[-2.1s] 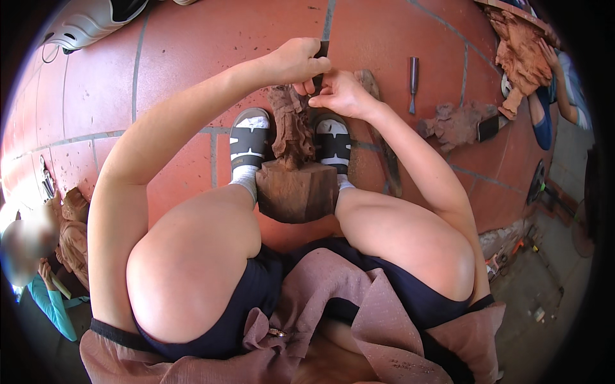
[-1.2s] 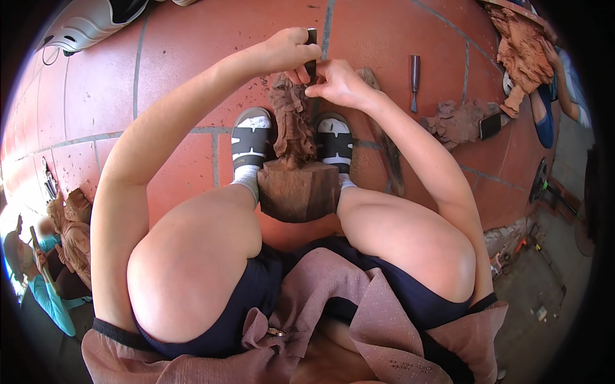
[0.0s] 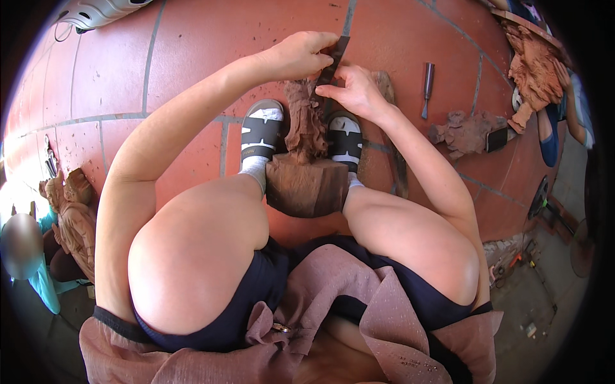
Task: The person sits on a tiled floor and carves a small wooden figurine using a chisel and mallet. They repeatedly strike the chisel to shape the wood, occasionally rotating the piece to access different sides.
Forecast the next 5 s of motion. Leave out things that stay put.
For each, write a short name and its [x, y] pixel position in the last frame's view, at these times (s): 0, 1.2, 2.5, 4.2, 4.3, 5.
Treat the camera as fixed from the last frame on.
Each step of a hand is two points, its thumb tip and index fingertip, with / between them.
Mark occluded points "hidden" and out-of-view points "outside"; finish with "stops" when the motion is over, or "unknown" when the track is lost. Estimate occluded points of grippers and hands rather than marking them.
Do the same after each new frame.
flat dark steel blade: [331, 65] [322, 69] [337, 66] [338, 41] [338, 41] [343, 20]
left hand: [331, 60]/[334, 55] [325, 68]/[317, 70] [336, 64]/[338, 59] [342, 36]/[344, 30] [342, 36]/[342, 30] [350, 21]/[341, 21]
right hand: [321, 90]/[321, 80] [310, 103]/[309, 77] [328, 93]/[322, 82] [329, 62]/[332, 55] [328, 63]/[331, 57] [330, 49]/[332, 44]

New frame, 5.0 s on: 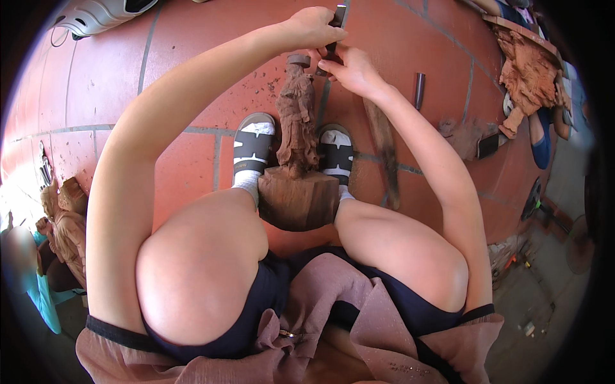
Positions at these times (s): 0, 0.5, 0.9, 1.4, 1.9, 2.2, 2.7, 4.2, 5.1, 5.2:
flat dark steel blade: [334, 34] [283, 53] [281, 57] [272, 58] [273, 65] [273, 65] [281, 51] [281, 48] [291, 53] [289, 50]
left hand: [342, 35]/[333, 35] [288, 42]/[288, 51] [281, 46]/[286, 56] [270, 49]/[278, 58] [269, 55]/[273, 62] [270, 54]/[276, 62] [278, 40]/[285, 50] [283, 38]/[288, 47] [295, 40]/[295, 51] [293, 39]/[293, 49]
right hand: [321, 63]/[324, 58] [298, 78]/[302, 69] [299, 76]/[301, 68] [296, 76]/[298, 68] [299, 79]/[296, 72] [300, 80]/[296, 73] [302, 73]/[301, 64] [303, 71]/[304, 63] [305, 79]/[309, 71] [304, 78]/[309, 70]

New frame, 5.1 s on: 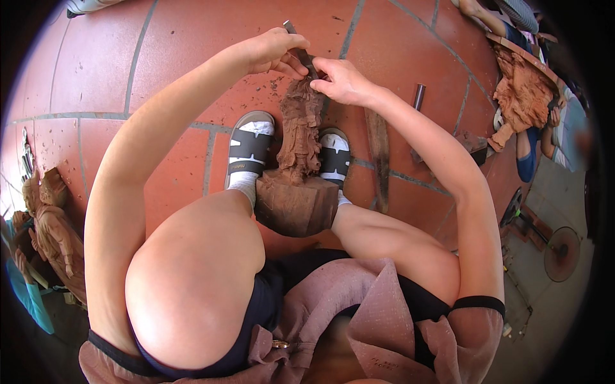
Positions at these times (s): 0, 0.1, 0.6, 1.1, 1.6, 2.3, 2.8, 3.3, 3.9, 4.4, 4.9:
flat dark steel blade: [302, 52] [299, 49] [304, 51] [302, 50] [305, 53] [318, 48] [311, 51] [330, 46] [346, 45] [381, 63] [346, 61]
left hand: [308, 40]/[305, 50] [306, 38]/[303, 48] [311, 41]/[308, 50] [310, 39]/[306, 49] [314, 42]/[308, 50] [326, 39]/[320, 45] [320, 43]/[315, 49] [339, 40]/[331, 43] [350, 43]/[345, 39] [300, 139]/[314, 115] [289, 134]/[275, 96]
right hand: [313, 81]/[317, 73] [312, 79]/[316, 71] [312, 81]/[316, 73] [313, 81]/[312, 71] [311, 83]/[309, 75] [316, 83]/[316, 76] [313, 84]/[316, 76] [317, 82]/[319, 74] [329, 70]/[329, 61] [352, 81]/[356, 82] [320, 82]/[321, 76]

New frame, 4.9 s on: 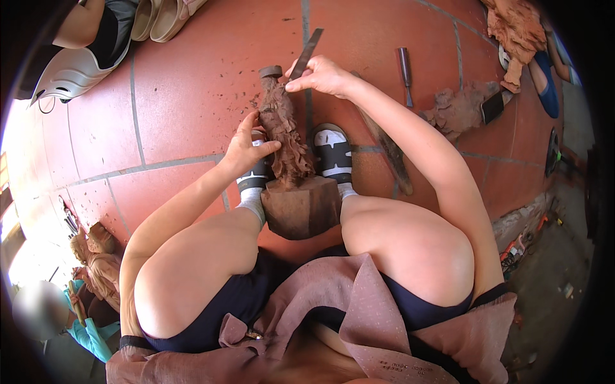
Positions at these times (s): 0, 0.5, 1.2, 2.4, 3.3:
flat dark steel blade: [305, 57] [311, 64] [317, 128] [282, 69] [283, 56]
left hand: [276, 143]/[257, 113] [292, 143]/[290, 129] [290, 144]/[294, 135] [291, 63]/[286, 61] [288, 53]/[283, 57]
right hand: [287, 86]/[289, 80] [292, 95]/[294, 92] [302, 160]/[303, 155] [280, 103]/[277, 90] [285, 92]/[284, 80]

